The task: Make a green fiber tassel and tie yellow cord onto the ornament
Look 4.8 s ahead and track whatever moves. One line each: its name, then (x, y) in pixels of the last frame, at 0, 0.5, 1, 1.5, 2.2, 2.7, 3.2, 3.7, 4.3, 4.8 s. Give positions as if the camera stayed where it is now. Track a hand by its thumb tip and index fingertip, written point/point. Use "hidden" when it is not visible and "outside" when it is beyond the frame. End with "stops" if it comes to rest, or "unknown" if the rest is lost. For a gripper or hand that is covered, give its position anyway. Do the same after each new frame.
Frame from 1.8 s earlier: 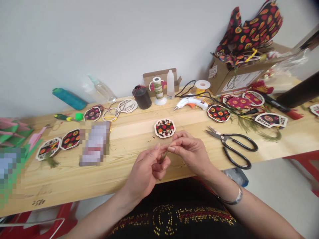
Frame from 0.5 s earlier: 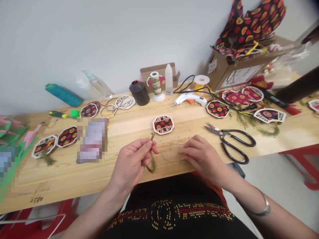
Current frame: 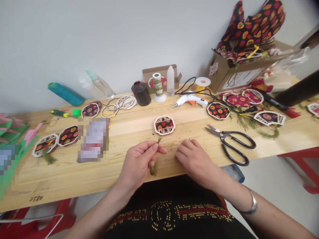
green fiber tassel: (154, 158) (166, 155) (164, 149) (166, 149) (167, 152) (167, 154) (171, 152) (165, 152) (148, 125) (136, 131)
left hand: (160, 145)/(162, 147) (174, 145)/(175, 149) (170, 140)/(170, 143) (171, 142)/(173, 145) (172, 143)/(174, 151) (173, 144)/(174, 155) (177, 145)/(179, 152) (169, 139)/(173, 138) (150, 126)/(152, 126) (136, 129)/(134, 131)
right hand: (179, 158)/(179, 161) (180, 143)/(178, 147) (179, 140)/(175, 138) (175, 139)/(176, 141) (175, 138)/(176, 142) (173, 143)/(170, 141) (175, 140)/(179, 145) (173, 131)/(167, 123) (158, 132)/(155, 141) (168, 120)/(167, 124)

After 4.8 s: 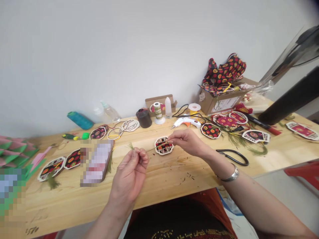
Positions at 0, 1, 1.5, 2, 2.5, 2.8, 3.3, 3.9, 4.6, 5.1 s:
green fiber tassel: (141, 151) (139, 150) (144, 151) (148, 149) (152, 154) (155, 173) (153, 178) (156, 178) (155, 182) (153, 184)
black-handled scissors: (231, 156) (231, 156) (231, 156) (231, 156) (231, 156) (231, 156) (224, 156) (220, 156) (199, 172) (171, 166)
left hand: (141, 150)/(140, 151) (142, 150)/(143, 152) (136, 152)/(135, 153) (130, 159)/(133, 156) (150, 144)/(159, 141) (161, 151)/(163, 156) (156, 154)/(159, 155) (157, 156)/(159, 156) (154, 160)/(156, 160) (152, 165)/(155, 165)
right hand: (168, 141)/(167, 144) (149, 153)/(139, 153) (163, 142)/(162, 145) (166, 137)/(166, 140) (158, 146)/(158, 155) (159, 150)/(162, 157) (162, 138)/(159, 143) (227, 164)/(225, 156) (196, 183)/(192, 175) (168, 167)/(173, 183)

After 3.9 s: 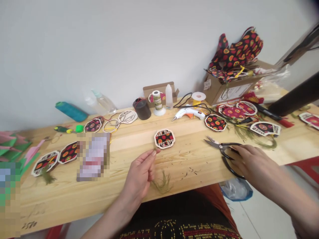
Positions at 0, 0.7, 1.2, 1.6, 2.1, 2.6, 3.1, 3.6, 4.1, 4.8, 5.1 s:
green fiber tassel: (157, 175) (155, 179) (153, 182) (153, 182) (143, 177) (155, 179) (163, 182) (165, 178) (168, 172) (169, 173) (169, 177)
black-handled scissors: (227, 151) (208, 174) (175, 168) (175, 167) (205, 157) (222, 151) (227, 154) stops
left hand: (158, 152)/(160, 150) (154, 156)/(156, 155) (152, 161)/(155, 161) (152, 161)/(155, 162) (140, 153)/(142, 150) (153, 155)/(156, 155) (167, 164)/(170, 173) (167, 165)/(169, 176) (169, 165)/(174, 165) (172, 167)/(177, 172) (175, 169)/(181, 172)
right hand: (232, 159)/(230, 150) (202, 183)/(196, 173) (170, 166)/(175, 181) (169, 173)/(182, 180) unknown

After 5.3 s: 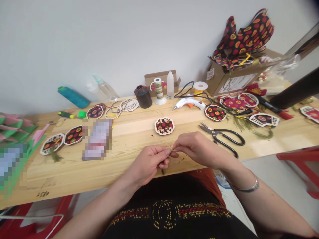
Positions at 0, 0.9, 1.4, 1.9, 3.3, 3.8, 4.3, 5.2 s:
green fiber tassel: (166, 157) (169, 143) (162, 148) (163, 143) (163, 138) (163, 140) (166, 139) (162, 146)
left hand: (174, 151)/(178, 155) (170, 148)/(172, 150) (165, 140)/(169, 140) (164, 130)/(168, 129) (160, 129)/(163, 127) (159, 132)/(162, 130) (162, 133)/(167, 132) (160, 130)/(161, 133)
right hand: (178, 146)/(176, 153) (178, 136)/(178, 141) (168, 141)/(167, 145) (167, 140)/(168, 143) (166, 137)/(171, 145) (165, 144)/(170, 152) (167, 143)/(168, 152) (165, 158)/(169, 169)

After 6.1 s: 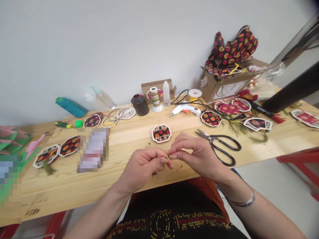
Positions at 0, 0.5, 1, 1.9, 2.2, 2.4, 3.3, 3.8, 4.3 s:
green fiber tassel: (163, 161) (164, 163) (166, 159) (164, 161) (167, 157) (167, 157) (163, 143) (155, 133) (155, 133)
left hand: (168, 158)/(171, 165) (170, 161)/(171, 168) (169, 158)/(172, 164) (169, 158)/(171, 166) (169, 157)/(171, 164) (170, 156)/(169, 163) (164, 142)/(166, 148) (156, 134)/(158, 137) (155, 133)/(158, 139)
right hand: (170, 155)/(168, 155) (173, 156)/(171, 164) (174, 153)/(173, 159) (174, 156)/(171, 160) (176, 153)/(172, 157) (176, 151)/(172, 156) (176, 138)/(174, 142) (183, 141)/(183, 146) (188, 141)/(189, 146)

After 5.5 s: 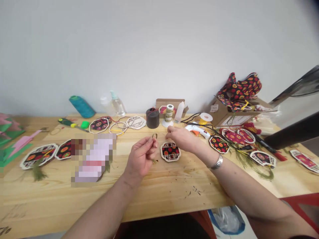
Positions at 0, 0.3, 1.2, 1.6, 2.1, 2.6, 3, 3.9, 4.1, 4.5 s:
white hot glue gun: (197, 130) (197, 130) (197, 130) (197, 130) (197, 130) (197, 130) (192, 128) (183, 130) stops
right hand: (173, 137)/(169, 141) (170, 137)/(170, 142) (176, 68)/(179, 70) (178, 74)/(179, 75) (181, 172)/(185, 175) (210, 135)/(210, 135) (202, 135)/(207, 138) (215, 131)/(211, 126) (210, 127)/(207, 127) (199, 129)/(198, 116)

